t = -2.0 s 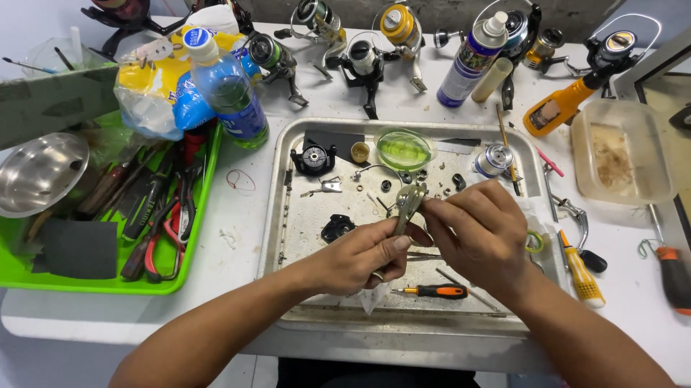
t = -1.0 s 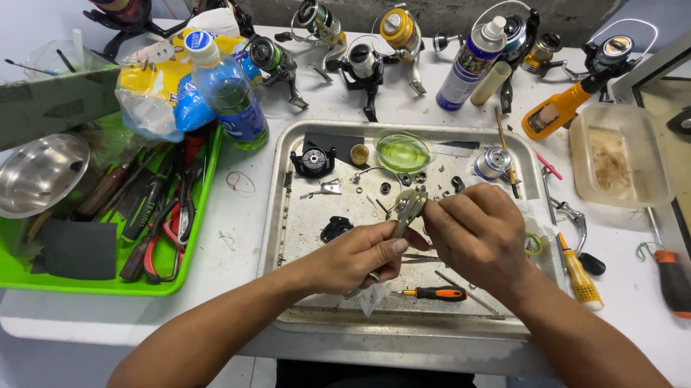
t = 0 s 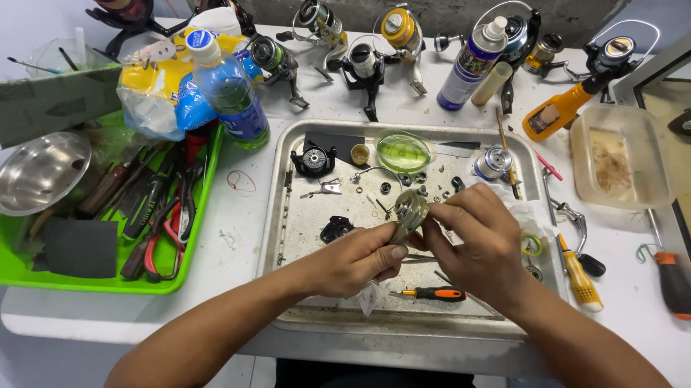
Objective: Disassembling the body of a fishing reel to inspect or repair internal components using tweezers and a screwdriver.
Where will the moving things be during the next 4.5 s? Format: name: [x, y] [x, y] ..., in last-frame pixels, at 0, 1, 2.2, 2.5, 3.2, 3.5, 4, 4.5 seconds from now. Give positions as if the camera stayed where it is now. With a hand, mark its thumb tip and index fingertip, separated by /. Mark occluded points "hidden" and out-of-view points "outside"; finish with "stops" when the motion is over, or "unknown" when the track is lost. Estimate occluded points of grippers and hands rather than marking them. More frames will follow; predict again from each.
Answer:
fishing reel body: [409, 214] [389, 194] [398, 214] [389, 202] [336, 182] [332, 178] [326, 170] [324, 173]
metal tweezers: [421, 259] [421, 259] [421, 259] [421, 259] [421, 259] [421, 259] [425, 254] [417, 224]
small metal bushing: hidden [463, 183] [430, 231] [430, 220] [395, 224] [389, 221] stops
left hand: [410, 248]/[402, 272] [382, 228]/[388, 237] [386, 245]/[395, 282] [382, 234]/[400, 259] [393, 227]/[372, 221] [391, 221]/[368, 214] [387, 223]/[364, 213] [385, 220]/[362, 212]
right hand: [424, 207]/[425, 213] [469, 186]/[475, 181] [429, 232]/[439, 229] [434, 221]/[442, 214] [400, 224]/[400, 217] [411, 222]/[407, 204] [429, 261]/[418, 247] [423, 235]/[422, 221]

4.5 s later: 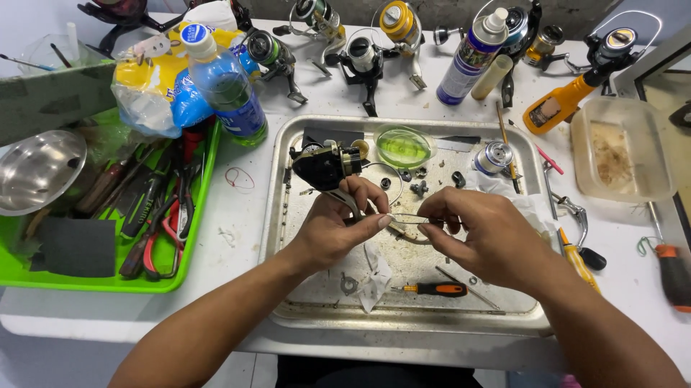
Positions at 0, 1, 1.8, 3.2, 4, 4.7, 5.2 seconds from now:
fishing reel body: [325, 168] [361, 188] [366, 193] [389, 203] [385, 206] [393, 224] [381, 232]
metal tweezers: [419, 220] [424, 233] [423, 229] [430, 226] [425, 211] [428, 236] [418, 246]
left hand: [387, 215]/[363, 208] [399, 237]/[379, 229] [402, 245]/[382, 234] [381, 226]/[398, 205] [383, 227]/[374, 211] [386, 237]/[380, 217] [379, 230]/[382, 216]
right hand: [424, 231]/[423, 217] [432, 236]/[425, 225] [432, 235]/[428, 227] [430, 241]/[437, 232] [426, 218]/[423, 208] [432, 232]/[420, 234] [424, 247]/[413, 252]

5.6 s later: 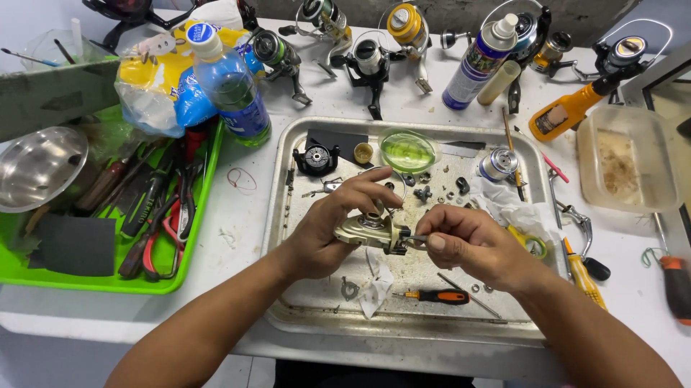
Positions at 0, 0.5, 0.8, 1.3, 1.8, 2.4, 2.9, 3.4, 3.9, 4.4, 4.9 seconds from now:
fishing reel body: [370, 232] [362, 212] [367, 215] [374, 215] [383, 221] [382, 217] [382, 215] [385, 221] [382, 220] [373, 203] [386, 212]
metal tweezers: [419, 239] [434, 244] [446, 247] [438, 242] [431, 238] [432, 224] [429, 213] [428, 218] [430, 219] [452, 211] [428, 217]
left hand: [378, 230]/[378, 217] [366, 215]/[372, 201] [359, 225]/[377, 202] [364, 237]/[382, 202] [374, 245]/[396, 196] [386, 251]/[392, 197] [392, 250]/[387, 192] [394, 256]/[389, 202] [382, 243]/[388, 204] [382, 233]/[374, 165] [395, 244]/[382, 194]
right hand: [433, 241]/[419, 243] [450, 245]/[433, 242] [458, 259]/[451, 242] [448, 252]/[450, 236] [444, 247]/[443, 233] [434, 231]/[437, 224] [430, 214]/[428, 206] [432, 214]/[436, 216] [435, 221]/[441, 216] [451, 216]/[460, 211] [436, 222]/[440, 218]

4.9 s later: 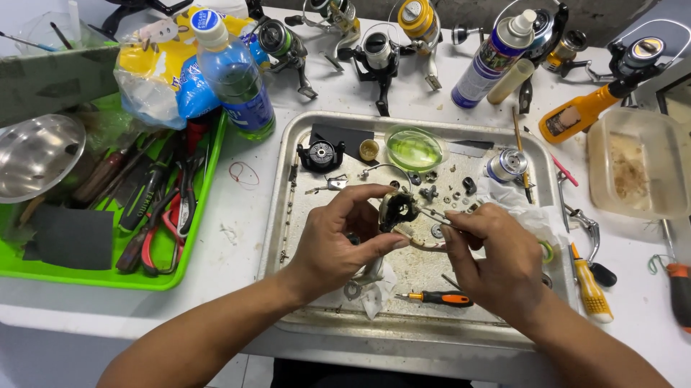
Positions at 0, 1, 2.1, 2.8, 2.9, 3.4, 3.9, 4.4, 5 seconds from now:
fishing reel body: [396, 211] [401, 216] [407, 225] [402, 215] stops
metal tweezers: [438, 218] [428, 219] hidden [432, 223] [433, 225] [422, 220] [436, 215] [421, 218] [423, 219]
left hand: [404, 245]/[392, 192] [407, 243]/[402, 202] [411, 249]/[410, 210] [403, 240]/[405, 200] [408, 246]/[409, 203] [395, 237]/[400, 201] [395, 225]/[403, 200] [399, 238]/[400, 200] [403, 242]/[404, 199]
right hand: [446, 223]/[451, 219] [430, 228]/[437, 222] [423, 235]/[426, 230] [434, 227]/[437, 226] [430, 226]/[431, 226] [427, 223]/[430, 224] [441, 220]/[440, 216] [426, 226]/[430, 219] [429, 230]/[430, 224]

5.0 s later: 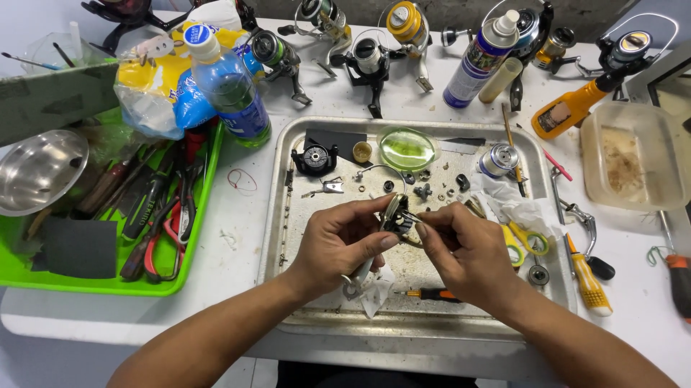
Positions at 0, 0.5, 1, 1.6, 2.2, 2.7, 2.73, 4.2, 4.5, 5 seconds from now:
metal tweezers: [415, 219] [424, 220] [425, 222] [426, 218] [413, 218] [448, 202] [448, 203] [439, 232] [448, 228] [442, 235]
left hand: [395, 242]/[395, 200] [393, 244]/[392, 202] [394, 245]/[391, 203] [390, 238]/[391, 197] [386, 231]/[389, 198] [370, 212]/[385, 190] [370, 214]/[384, 191] [396, 248]/[402, 213] stops
right hand: [421, 230]/[423, 224] [420, 224]/[422, 213] [418, 223]/[422, 217] [437, 221]/[429, 216] [422, 223]/[420, 223] [458, 214]/[457, 207] [459, 215]/[458, 208] [441, 245]/[450, 236] [452, 240]/[456, 229] [448, 243]/[446, 235]

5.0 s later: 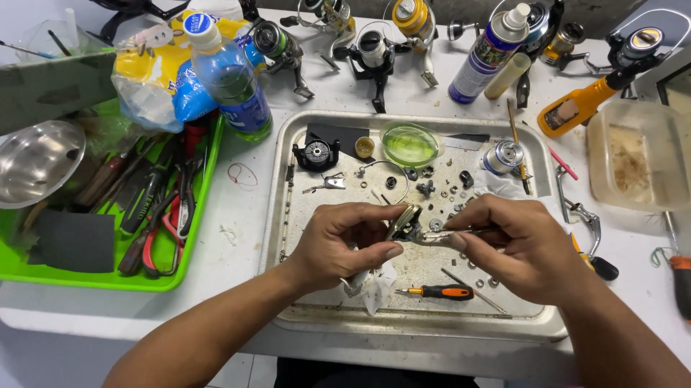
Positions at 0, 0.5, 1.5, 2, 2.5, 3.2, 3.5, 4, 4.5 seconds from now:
fishing reel body: [404, 224] [401, 222] [403, 217] [397, 208] [383, 188] [376, 191] [379, 193] [399, 204] [396, 204]
metal tweezers: [446, 234] [445, 232] [459, 219] [468, 209] [482, 190] [474, 198] [461, 223] [443, 228] [440, 225]
small metal bushing: hidden hidden [429, 215] [437, 204] [451, 186] [442, 194] [431, 218] hidden hidden
left hand: [397, 252]/[404, 212] [393, 251]/[402, 211] [386, 245]/[393, 199] [384, 237]/[387, 187] [360, 199]/[365, 149] [357, 196]/[369, 151] [359, 199]/[370, 154] [380, 219]/[390, 170] [382, 223]/[384, 174]
right hand: [452, 243]/[450, 234] [452, 240]/[450, 233] [464, 228]/[463, 220] [470, 217]/[468, 209] [485, 200]/[486, 191] [476, 208]/[472, 202] [469, 234]/[467, 224] [439, 236]/[440, 222] [437, 233]/[441, 219]

